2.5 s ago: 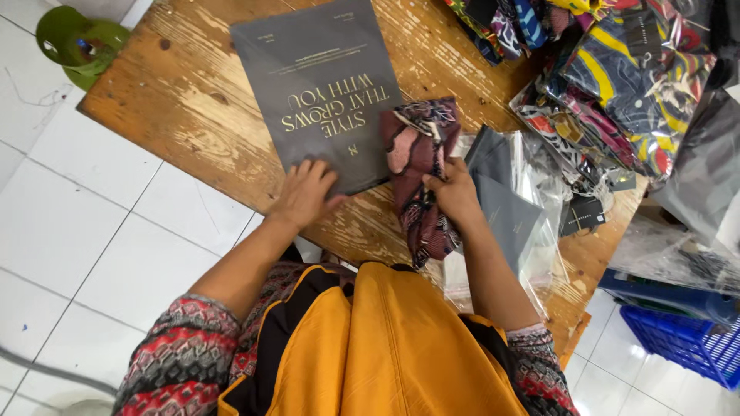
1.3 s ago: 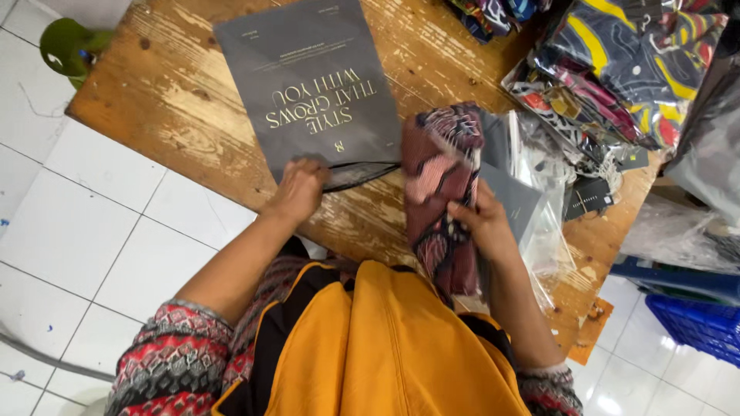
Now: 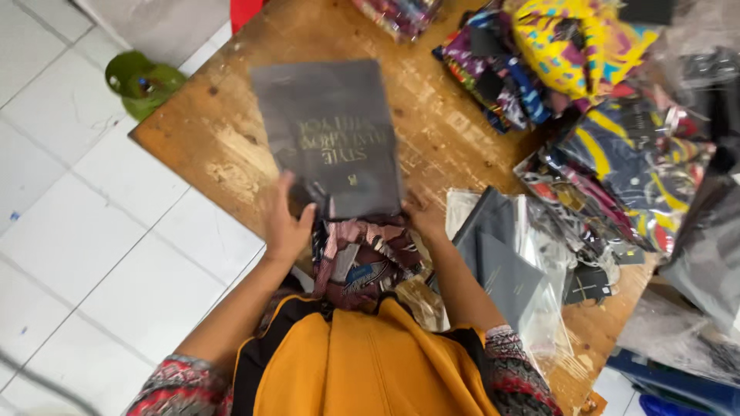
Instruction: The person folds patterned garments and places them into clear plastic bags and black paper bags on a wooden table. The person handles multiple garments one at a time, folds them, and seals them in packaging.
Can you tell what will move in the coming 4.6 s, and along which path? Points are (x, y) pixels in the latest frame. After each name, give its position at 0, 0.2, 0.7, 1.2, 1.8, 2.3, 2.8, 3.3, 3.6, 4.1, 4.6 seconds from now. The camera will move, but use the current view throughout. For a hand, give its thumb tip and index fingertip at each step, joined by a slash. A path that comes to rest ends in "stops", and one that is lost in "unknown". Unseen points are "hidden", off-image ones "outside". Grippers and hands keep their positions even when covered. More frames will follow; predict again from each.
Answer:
gray frosted bag with gold lettering: (330, 139) (327, 145) (349, 150) (382, 161) (350, 170) (385, 169) (398, 171) (386, 166) (392, 174) (381, 152) (357, 143)
folded maroon batik shirt: (364, 254) (358, 259) (362, 258) (372, 262) (359, 260) (383, 227) (393, 142) hidden hidden hidden hidden
left hand: (316, 206)/(294, 175) (326, 206)/(283, 181) (323, 202)/(315, 195) (333, 230)/(330, 223) (321, 254)/(308, 231) (325, 216)/(329, 203) (326, 120)/(325, 113) (328, 244)/(327, 239) (340, 253)/(342, 252) (336, 247)/(337, 245) (320, 226)/(319, 223)
right hand: (405, 196)/(406, 191) (398, 204)/(398, 210) (413, 215)/(415, 214) (420, 237)/(419, 235) (412, 244)/(410, 240) (459, 232)/(462, 231) (548, 125)/(559, 117) (441, 244)/(438, 242) (354, 265)/(360, 255) (353, 257)/(358, 257) (314, 243)/(324, 234)

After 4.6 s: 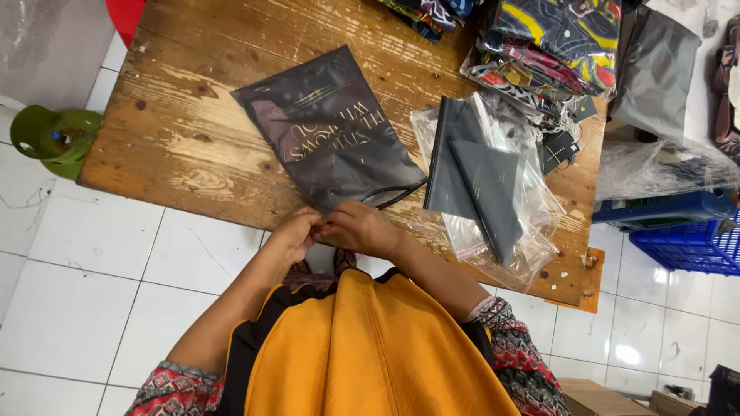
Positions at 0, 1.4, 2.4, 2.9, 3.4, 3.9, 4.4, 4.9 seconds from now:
gray frosted bag with gold lettering: (328, 127) (335, 144) (459, 158) (564, 127) (636, 128) (578, 145) (549, 151) (630, 167)
gray frosted bag packed with floral batik: (657, 75) (657, 75) (657, 75) (657, 75) (737, 75) outside (685, 107) (699, 86)
left hand: (322, 217)/(320, 215) (324, 180)/(310, 157) (449, 203)/(437, 179) (583, 175)/(557, 158) (646, 142)/(621, 124) (589, 170)/(566, 155) (560, 184)/(539, 163) (636, 159)/(608, 153)
right hand: (324, 234)/(330, 223) (371, 153)/(376, 127) (618, 166)/(608, 131) (621, 113)/(632, 98) (650, 114)/(666, 113) outside (628, 113)/(644, 103) (702, 151)/(693, 107)

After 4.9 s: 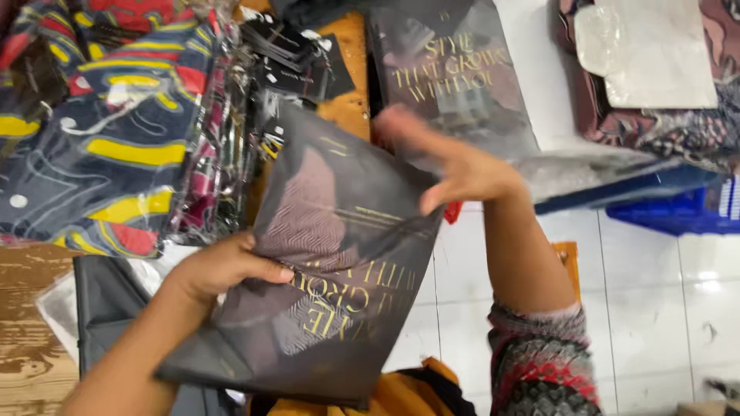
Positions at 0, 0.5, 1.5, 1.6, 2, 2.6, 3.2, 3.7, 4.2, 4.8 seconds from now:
gray frosted bag with gold lettering: (324, 260) (448, 54) (465, 156) (481, 164) (563, 196) (490, 224) (474, 113) (496, 91) outside outside
pile of empty gray and clear bags: (110, 318) (110, 318) (110, 318) (110, 318) (110, 318) (110, 318) (110, 318) (110, 318) (131, 303) (152, 268)
left hand: (284, 274)/(303, 237) (325, 166)/(353, 165) (441, 137)/(419, 105) (453, 164)/(444, 124) (482, 237)/(491, 169) (449, 257)/(458, 232) (441, 128)/(413, 116) (460, 154)/(429, 113) (118, 303)/(110, 290) (118, 335)/(115, 304)
right hand: (422, 201)/(396, 124) (508, 106)/(522, 90) (479, 214)/(472, 201) (485, 222)/(470, 210) (501, 222)/(495, 208) (554, 182)/(562, 160) (543, 159)/(553, 156) (549, 175)/(573, 170) (246, 265)/(237, 246) (164, 231)/(151, 215)

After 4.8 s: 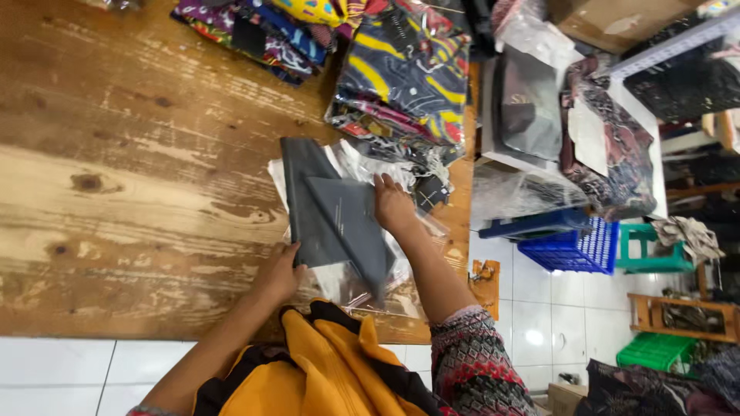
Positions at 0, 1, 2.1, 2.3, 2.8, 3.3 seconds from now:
pile of empty gray and clear bags: (345, 222) (365, 215) stops
navy and yellow shirt in clear plastic: (407, 69) (485, 67) (448, 117) stops
stack of folded shirts with yellow patterned top: (312, 9) hidden outside outside outside (287, 44)
left hand: (303, 270)/(296, 245) (306, 184)/(313, 181) outside outside outside (225, 26)/(249, 38)
right hand: (382, 195)/(379, 181) (492, 100)/(491, 97) outside outside (335, 27)/(332, 21) (331, 83)/(330, 80)

